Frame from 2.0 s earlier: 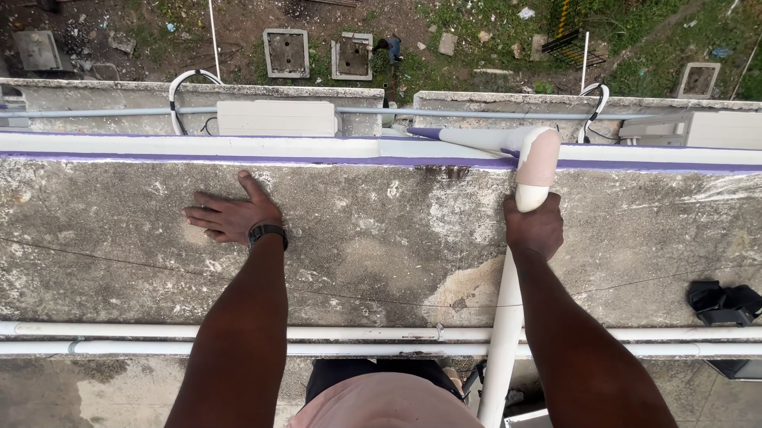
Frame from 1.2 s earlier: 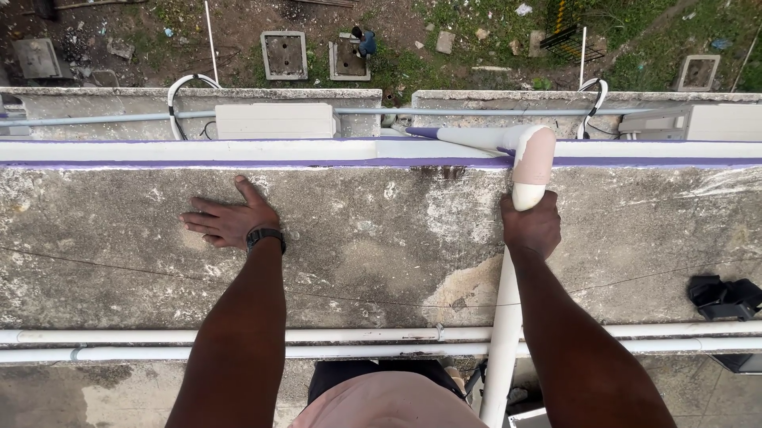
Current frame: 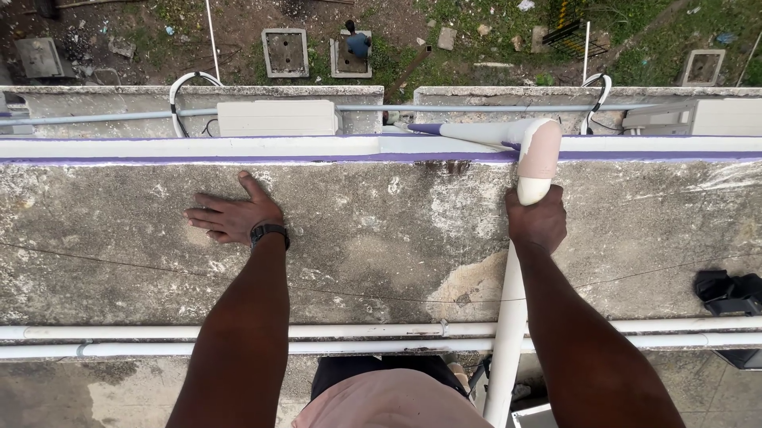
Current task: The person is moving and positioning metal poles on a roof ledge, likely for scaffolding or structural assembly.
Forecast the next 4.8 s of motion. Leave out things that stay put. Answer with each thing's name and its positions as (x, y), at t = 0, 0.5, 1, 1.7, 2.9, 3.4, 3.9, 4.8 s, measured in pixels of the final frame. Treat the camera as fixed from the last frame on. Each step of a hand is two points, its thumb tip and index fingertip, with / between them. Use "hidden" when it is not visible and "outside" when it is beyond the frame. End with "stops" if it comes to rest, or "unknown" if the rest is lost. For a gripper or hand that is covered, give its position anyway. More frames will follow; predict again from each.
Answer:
long rusty square metal pole: (411, 70) (411, 70) (411, 70) (411, 70) (514, 217) (513, 291) (512, 424) (488, 128)
left hand: (239, 171)/(193, 197) (239, 171)/(192, 196) (241, 170)/(195, 194) (242, 169)/(196, 193) (231, 172)/(181, 197) (348, 282)/(284, 225) (514, 237)/(517, 155) (467, 295)/(440, 188)
right hand: (510, 193)/(541, 195) (510, 191)/(542, 194) (514, 186)/(567, 174) (443, 103)/(501, 69) (475, 191)/(501, 176) unknown

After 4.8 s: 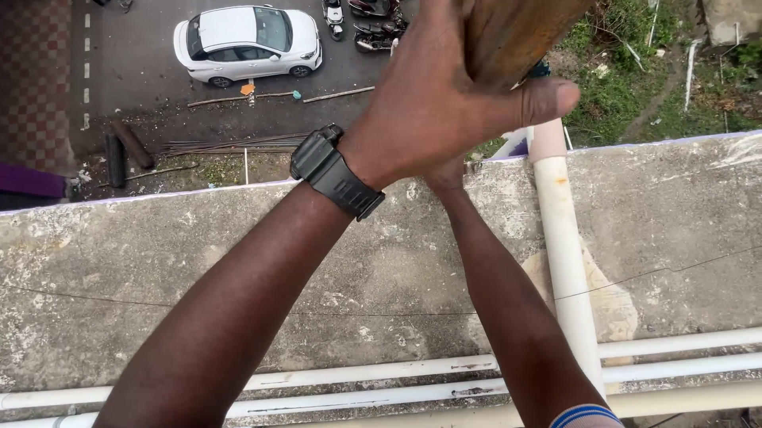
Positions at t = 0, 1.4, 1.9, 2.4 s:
long rusty square metal pole: (512, 42) hidden (524, 165) hidden
left hand: (536, 98)/outside (573, 155)/outside outside (703, 295)/(691, 200)

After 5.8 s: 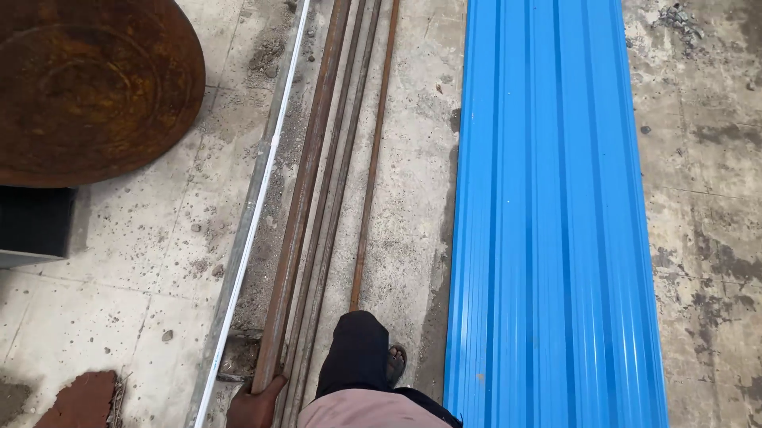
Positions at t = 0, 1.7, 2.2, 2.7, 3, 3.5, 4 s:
long rusty square metal pole: (302, 196) outside outside outside stops
left hand: (282, 377)/(259, 387) outside outside outside outside outside outside

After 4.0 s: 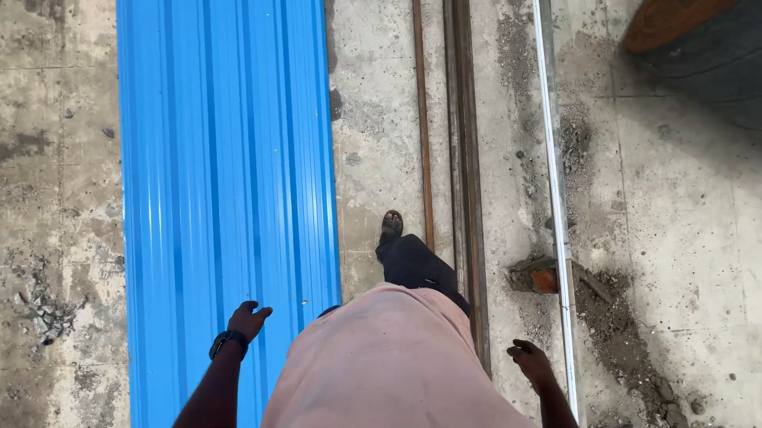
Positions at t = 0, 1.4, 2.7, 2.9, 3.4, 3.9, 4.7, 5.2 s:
left hand: (272, 310)/(255, 303) outside outside outside outside outside outside outside
right hand: (509, 351)/(512, 342) outside unknown

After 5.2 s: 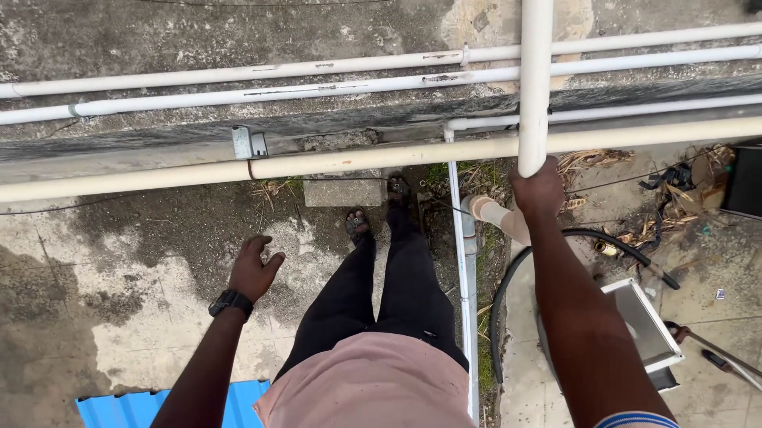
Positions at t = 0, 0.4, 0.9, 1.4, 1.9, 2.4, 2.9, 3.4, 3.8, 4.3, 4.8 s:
left hand: (282, 255)/(269, 238) (306, 253)/(295, 237) (296, 246)/(284, 231) (299, 245)/(288, 230) (307, 229)/(299, 215) (309, 142)/(299, 127) outside outside outside outside outside
right hand: (512, 174)/(541, 165) (510, 174)/(537, 165) (512, 175)/(540, 167) (512, 173)/(540, 165) (512, 172)/(542, 164) (515, 169)/(546, 160) (526, 94)/(579, 66) outside outside outside outside

